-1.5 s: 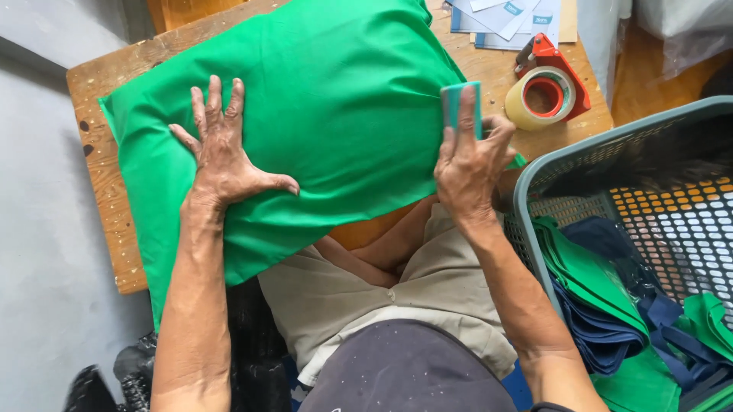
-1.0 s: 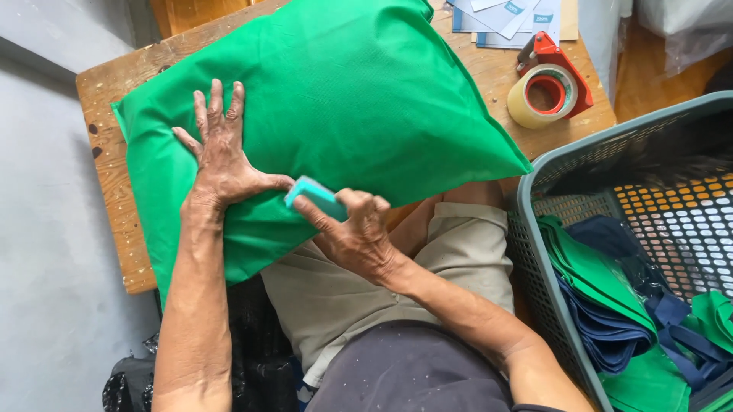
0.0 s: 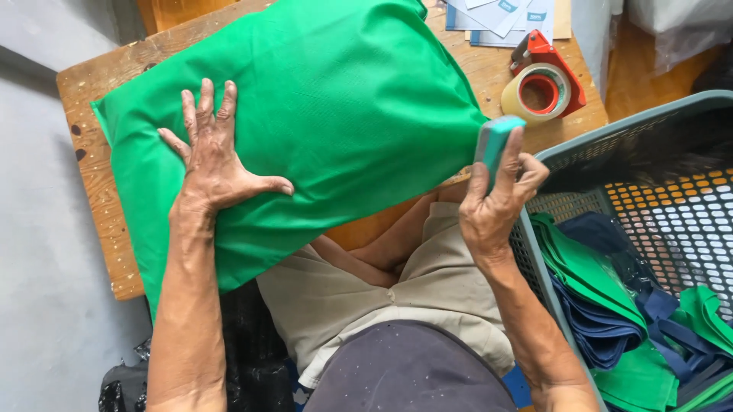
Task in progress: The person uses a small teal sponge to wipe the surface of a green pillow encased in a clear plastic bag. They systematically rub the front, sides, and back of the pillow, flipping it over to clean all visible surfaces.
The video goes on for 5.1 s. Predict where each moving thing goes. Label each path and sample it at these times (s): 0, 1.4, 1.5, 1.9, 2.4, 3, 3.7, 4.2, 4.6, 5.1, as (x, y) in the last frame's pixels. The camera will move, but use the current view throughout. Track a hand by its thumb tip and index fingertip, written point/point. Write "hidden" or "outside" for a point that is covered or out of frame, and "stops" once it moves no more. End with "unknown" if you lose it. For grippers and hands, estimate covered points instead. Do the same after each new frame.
small teal scrubbing sponge: (496, 149) (238, 102) (247, 74) (410, 22) (440, 21) outside outside outside (183, 38) outside
green pillow: (289, 132) (283, 140) (282, 136) (271, 148) (273, 146) (273, 143) (270, 142) (263, 151) (270, 139) (272, 142)
left hand: (295, 190)/(228, 84) (310, 201)/(222, 112) (310, 202)/(223, 113) (315, 201)/(232, 110) (282, 114)/(205, 65) (282, 124)/(203, 79) (287, 128)/(204, 87) (286, 128)/(204, 86) (287, 133)/(204, 92) (289, 133)/(206, 92)
right hand: (478, 159)/(518, 131) (252, 118)/(215, 98) (265, 88)/(230, 68) (413, 26)/(416, 3) (436, 26)/(450, 9) (303, 27)/outside (192, 17)/outside outside (198, 29)/(201, 21) outside

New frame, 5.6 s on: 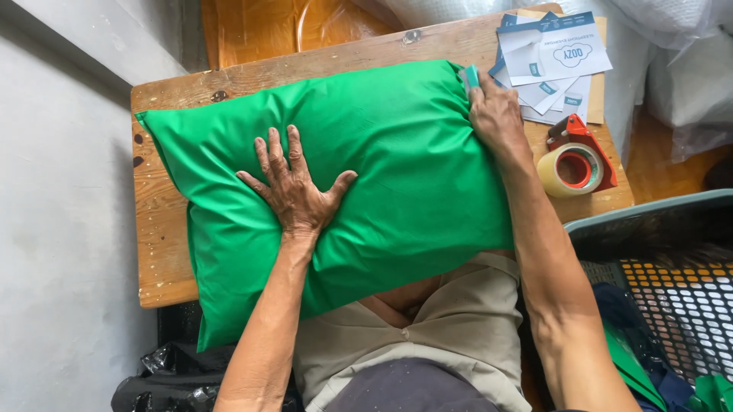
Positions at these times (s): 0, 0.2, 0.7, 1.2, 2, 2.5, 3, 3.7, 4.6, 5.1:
small teal scrubbing sponge: (470, 79) (494, 161) (563, 302) (495, 198) (569, 231) (357, 271) (528, 187) (495, 130) (486, 104) (483, 66)
green pillow: (340, 185) (343, 185) (344, 195) (341, 198) (334, 195) (340, 196) (335, 188) (355, 181) (353, 171) (356, 169)
left hand: (355, 173)/(291, 129) (356, 172)/(292, 130) (349, 172)/(288, 131) (350, 171)/(291, 132) (342, 168)/(289, 128) (341, 169)/(291, 133) (346, 172)/(294, 125) (467, 126)/(433, 70) (456, 137)/(427, 72) (456, 138)/(424, 74)
right hand: (475, 92)/(472, 92) (497, 172)/(492, 155) (576, 321)/(573, 287) (490, 212)/(508, 184) (540, 235)/(593, 229) (376, 275)/(359, 268) (529, 200)/(558, 174) (491, 137)/(493, 112) (483, 114)/(492, 84) (481, 80)/(494, 48)

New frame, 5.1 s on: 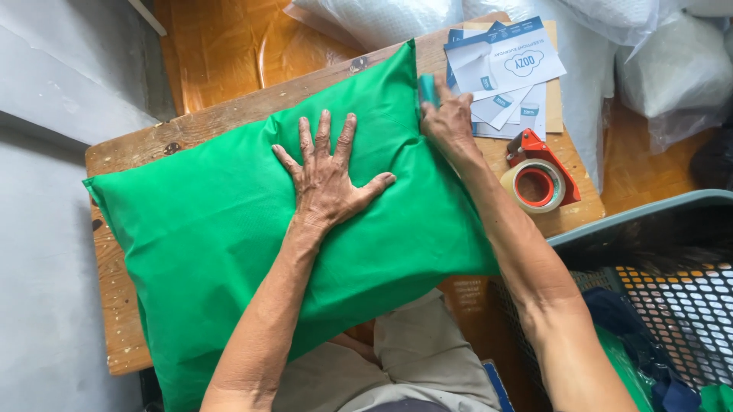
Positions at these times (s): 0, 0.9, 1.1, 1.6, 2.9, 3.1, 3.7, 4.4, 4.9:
small teal scrubbing sponge: (427, 90) (425, 55) outside (295, 100) (460, 369) (428, 341) (303, 235) (116, 256) (116, 234)
green pillow: (292, 223) (279, 227) (271, 231) (269, 233) (272, 245) (261, 254) (275, 239) (293, 224) (295, 206)
left hand: (393, 178)/(352, 116) (389, 180)/(342, 119) (392, 199)/(326, 126) (391, 227)/(333, 164) (396, 220)/(336, 158) (399, 274)/(384, 224) (322, 251)/(278, 216) (144, 257)/(99, 254) (112, 237)/(123, 242)
right hand: (427, 105)/(436, 71) (425, 67)/(434, 47) (378, 8)/outside (308, 95)/(318, 94) (468, 372)/(457, 344) (435, 363)/(431, 320) (310, 156)/(293, 137) (320, 165)/(314, 138) (329, 141)/(353, 108)

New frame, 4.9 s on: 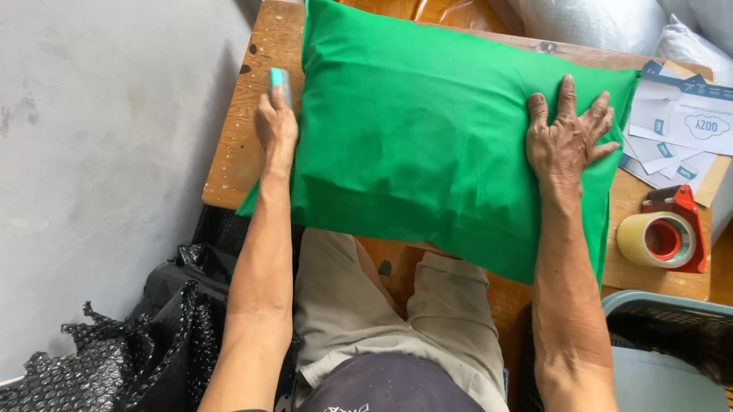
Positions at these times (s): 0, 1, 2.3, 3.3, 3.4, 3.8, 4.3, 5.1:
small teal scrubbing sponge: (279, 87) (280, 110) (489, 192) (482, 225) (460, 213) (264, 159) (476, 245) (252, 196)
left hand: (279, 87)/(277, 97) (286, 115)/(265, 99) (483, 204)/(495, 176) (475, 229)/(494, 216) (458, 219)/(465, 203) (268, 168)/(245, 150) (474, 254)/(477, 238) (271, 200)/(232, 192)
right hand: (536, 97)/(568, 79) (546, 107)/(565, 84) (546, 109)/(564, 84) (547, 108)/(564, 83) (548, 108)/(565, 84) (544, 109)/(562, 84) (549, 107)/(567, 84) (550, 106)/(568, 83)

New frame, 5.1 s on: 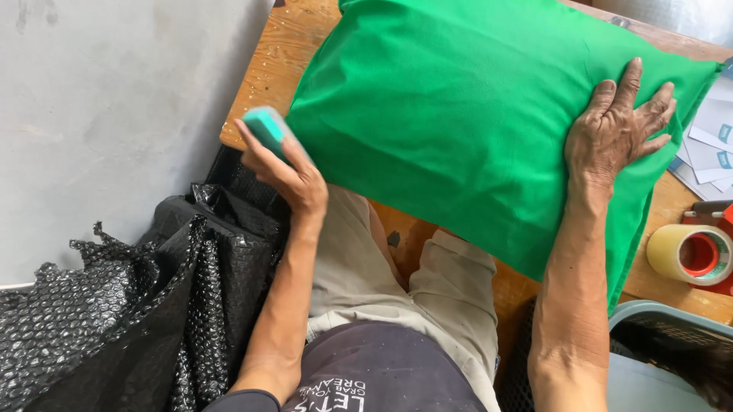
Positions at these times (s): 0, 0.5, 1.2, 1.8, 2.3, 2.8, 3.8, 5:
small teal scrubbing sponge: (269, 134) (397, 176) (537, 101) (331, 32) (613, 85) outside outside outside
left hand: (288, 141)/(249, 126) (403, 188)/(377, 168) (525, 120)/(530, 81) (335, 38)/(326, 26) (603, 93)/(618, 58) (352, 5)/outside outside outside
right hand: (611, 83)/(637, 60) (611, 82)/(636, 61) (617, 91)/(642, 66) (608, 93)/(635, 66) (602, 97)/(638, 73) (606, 98)/(635, 69) (605, 107)/(639, 73) (606, 111)/(645, 78)

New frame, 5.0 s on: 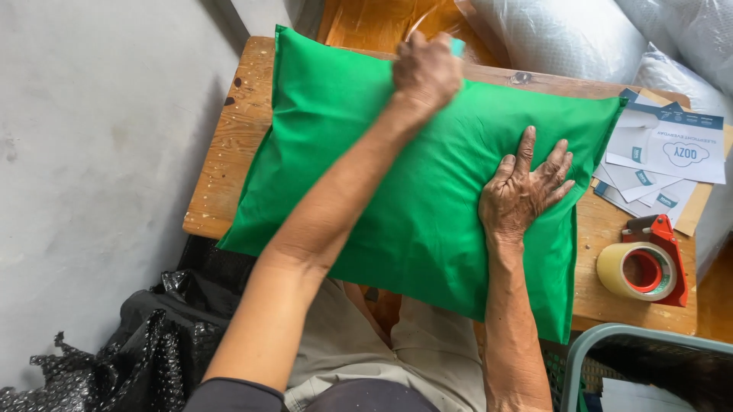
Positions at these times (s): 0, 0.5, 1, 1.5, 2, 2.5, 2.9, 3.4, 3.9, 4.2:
small teal scrubbing sponge: (455, 48) hidden hidden hidden (298, 49) (289, 67) (285, 51) (302, 31) (284, 95) (236, 110)
left hand: (448, 57)/(438, 50) (318, 48)/(309, 42) (486, 78)/(481, 73) (327, 59)/(314, 37) (299, 52)/(286, 31) (287, 75)/(267, 46) (281, 59)/(262, 31) (299, 35)/(283, 9) (284, 103)/(272, 80) (244, 117)/(222, 103)

